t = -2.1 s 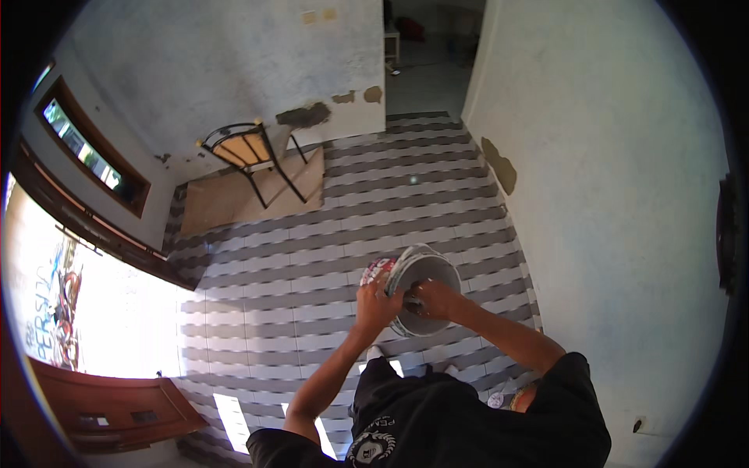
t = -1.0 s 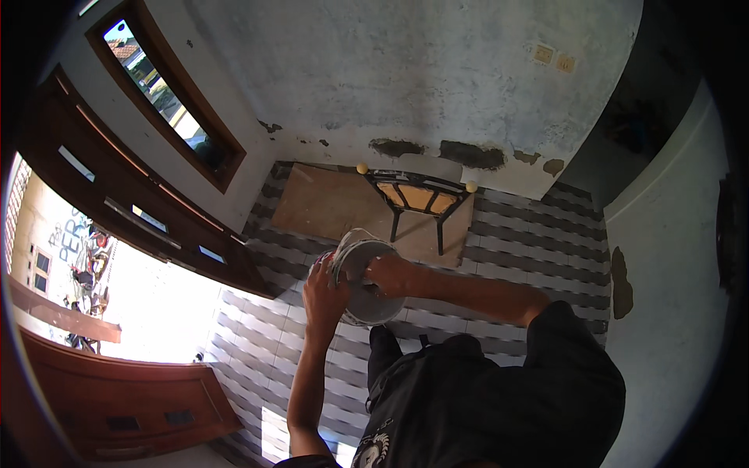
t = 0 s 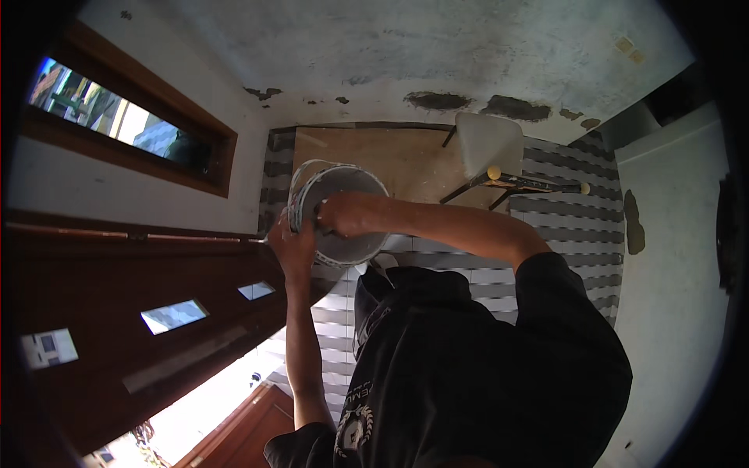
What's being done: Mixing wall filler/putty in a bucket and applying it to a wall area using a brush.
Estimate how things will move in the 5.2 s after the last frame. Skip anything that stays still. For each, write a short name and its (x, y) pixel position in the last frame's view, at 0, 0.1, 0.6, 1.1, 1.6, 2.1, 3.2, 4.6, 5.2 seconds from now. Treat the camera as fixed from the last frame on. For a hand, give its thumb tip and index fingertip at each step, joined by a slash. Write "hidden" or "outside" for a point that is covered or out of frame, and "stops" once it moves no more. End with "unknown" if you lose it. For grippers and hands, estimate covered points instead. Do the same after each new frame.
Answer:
white plastic paint bucket: (342, 216) (329, 205) (323, 150) (344, 123) (354, 117) (357, 114) (359, 104) (340, 112) (328, 103)
wide pale green paintbrush: (320, 216) (316, 213) (310, 153) (335, 114) (334, 99) (348, 115) (356, 117) (328, 105) (331, 103)
left hand: (301, 221)/(296, 210) (292, 206)/(285, 198) (285, 144)/(282, 136) (306, 111)/(305, 102) (315, 105)/(309, 103) (322, 100)/(316, 95) (329, 94)/(322, 89) (299, 104)/(289, 106) (288, 99)/(286, 97)
right hand: (336, 232)/(330, 222) (327, 226)/(324, 217) (316, 171)/(316, 163) (342, 131)/(343, 124) (339, 115)/(343, 109) (345, 128)/(344, 118) (354, 127)/(355, 118) (334, 110)/(335, 105) (335, 110)/(339, 103)

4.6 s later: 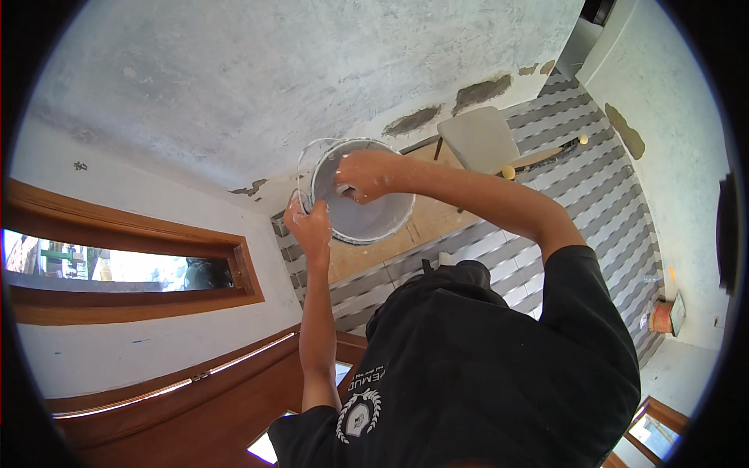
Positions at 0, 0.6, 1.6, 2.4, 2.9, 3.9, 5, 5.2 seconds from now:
white plastic paint bucket: (362, 193) (348, 191) (349, 191) (342, 188) (343, 191) (349, 197) (351, 186) (366, 167)
wide pale green paintbrush: (344, 190) (348, 188) (354, 190) (339, 168) (353, 175) (360, 177) (389, 158) (401, 145)
left hand: (317, 202)/(309, 208) (308, 203)/(304, 203) (306, 200)/(299, 207) (298, 197)/(294, 203) (300, 199)/(297, 197) (310, 201)/(306, 200) (319, 186)/(314, 181) (332, 164)/(327, 158)
right hand: (353, 192)/(350, 187) (356, 194)/(356, 184) (364, 196)/(360, 188) (353, 166)/(357, 163) (368, 177)/(366, 168) (371, 179)/(374, 171) (406, 138)/(410, 150) (422, 126)/(424, 138)

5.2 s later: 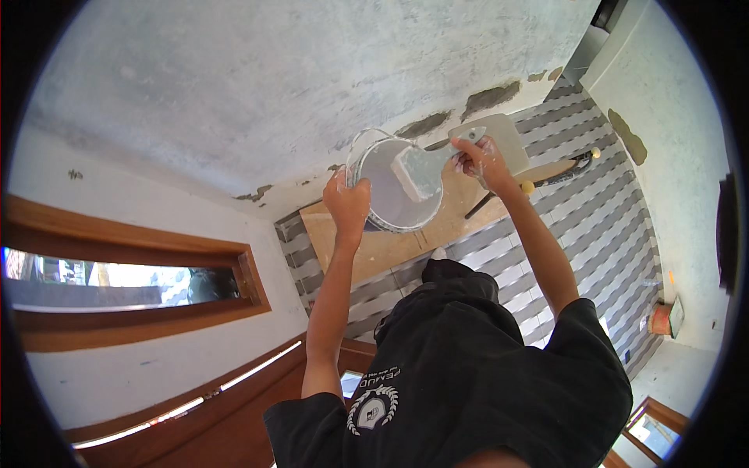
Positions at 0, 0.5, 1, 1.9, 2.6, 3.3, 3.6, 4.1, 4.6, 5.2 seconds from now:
white plastic paint bucket: (396, 185) (417, 157) (431, 128) (412, 115) (399, 120) stops
wide pale green paintbrush: (432, 163) (450, 156) (469, 124) (427, 19) (434, 49) (429, 54) (447, 16) (456, 50) (458, 17) (464, 10)
left hand: (361, 181)/(353, 173) (385, 153)/(374, 153) (404, 120)/(395, 122) (388, 110)/(382, 108) (376, 114)/(369, 113) (372, 116)/(367, 114) (372, 115)/(366, 112) (370, 115)/(363, 112) (367, 114)/(361, 112) (373, 111)/(369, 107)
right hand: (455, 143)/(455, 156) (456, 151)/(458, 155) (478, 124)/(474, 129) (443, 30)/(437, 29) (438, 51)/(434, 50) (433, 56)/(429, 55) (452, 16)/(446, 15) (461, 48)/(456, 49) (465, 23)/(460, 21) (465, 11)/(463, 13)

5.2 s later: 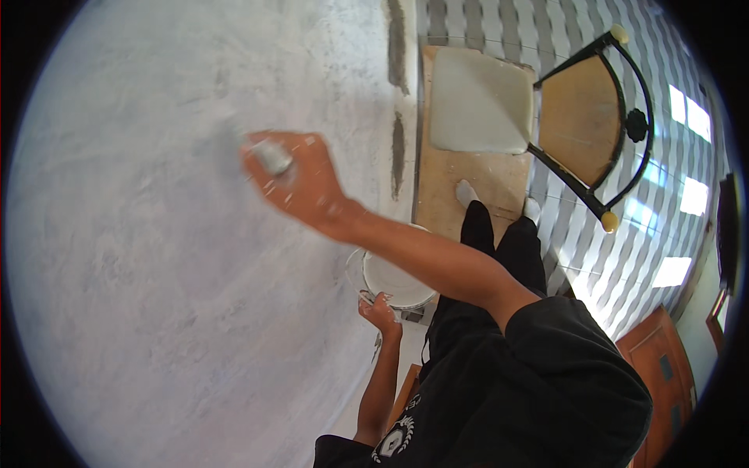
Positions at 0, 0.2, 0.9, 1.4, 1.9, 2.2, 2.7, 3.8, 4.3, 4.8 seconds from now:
white plastic paint bucket: (401, 268) (402, 269) (413, 261) (415, 243) (417, 204) (425, 197) (421, 197) (428, 203) (428, 207) (433, 210)
wide pale green paintbrush: (249, 147) (247, 156) (363, 107) (367, 94) (453, 135) (442, 193) (416, 202) (383, 93) (380, 95) (361, 99)
left hand: (382, 295)/(376, 299) (384, 292)/(377, 294) (396, 289)/(386, 290) (399, 271)/(388, 268) (403, 229)/(398, 233) (409, 221)/(405, 219) (410, 219)/(405, 214) (411, 229)/(405, 229) (410, 232)/(407, 233) (416, 231)/(412, 231)
right hand: (250, 149)/(256, 144) (265, 153)/(259, 150) (364, 104)/(367, 112) (382, 87)/(375, 89) (464, 132)/(460, 133) (443, 194)/(443, 193) (415, 209)/(416, 203) (396, 89)/(390, 89) (390, 92)/(385, 92) (372, 93)/(366, 98)

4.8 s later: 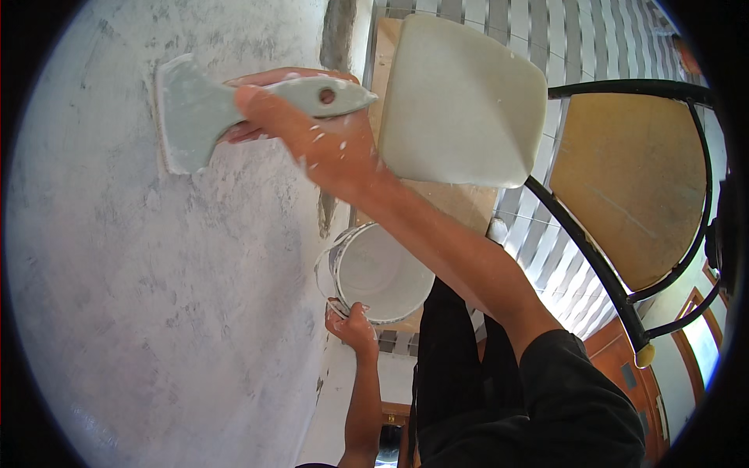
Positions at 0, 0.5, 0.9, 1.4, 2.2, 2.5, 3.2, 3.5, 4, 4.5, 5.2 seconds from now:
white plastic paint bucket: (382, 273) (381, 276) (375, 279) (375, 277) (377, 299) (381, 312) (391, 316) (400, 339) (472, 440) (506, 447) (433, 462)
wide pale green paintbrush: (234, 108) (315, 66) (274, 43) (286, 40) (315, 138) (251, 215) (348, 210) (498, 325) (518, 445) (484, 404) (559, 454)
left hand: (357, 307)/(350, 308) (356, 310)/(350, 310) (353, 314)/(344, 316) (355, 313)/(345, 314) (361, 335)/(351, 334) (364, 341)/(355, 340) (374, 349)/(365, 346) (378, 371)/(363, 371) (440, 458)/(425, 460) (469, 466)/(451, 467) outside
right hand: (259, 90)/(250, 102) (317, 62)/(318, 69) (303, 33)/(295, 38) (293, 35)/(294, 40) (319, 137)/(317, 132) (248, 235)/(244, 211) (358, 211)/(349, 206) (525, 322)/(503, 313) (529, 449)/(520, 435) (479, 414)/(488, 395) (629, 435)/(591, 431)

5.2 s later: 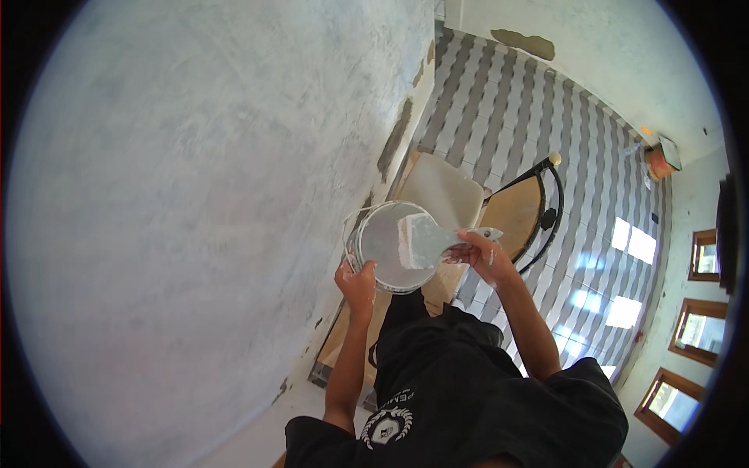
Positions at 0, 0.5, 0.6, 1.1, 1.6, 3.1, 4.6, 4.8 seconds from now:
white plastic paint bucket: (394, 246) (379, 209) (375, 210) (365, 232) (369, 224) (352, 255) (347, 259) (346, 260)
wide pale green paintbrush: (437, 240) (420, 162) (413, 132) (388, 109) (395, 118) (347, 57) (335, 114) (326, 115)
left hand: (371, 261)/(359, 272) (352, 226)/(339, 231) (348, 228)/(336, 233) (341, 249)/(328, 250) (343, 239)/(332, 240) (326, 275)/(318, 273) (319, 279)/(309, 283) (320, 281)/(310, 284)
right hand: (464, 234)/(449, 239) (441, 164)/(429, 163) (437, 139)/(423, 135) (394, 106)/(392, 108) (396, 114)/(393, 116) (363, 60)/(356, 60) (343, 113)/(338, 112) (343, 117)/(338, 117)

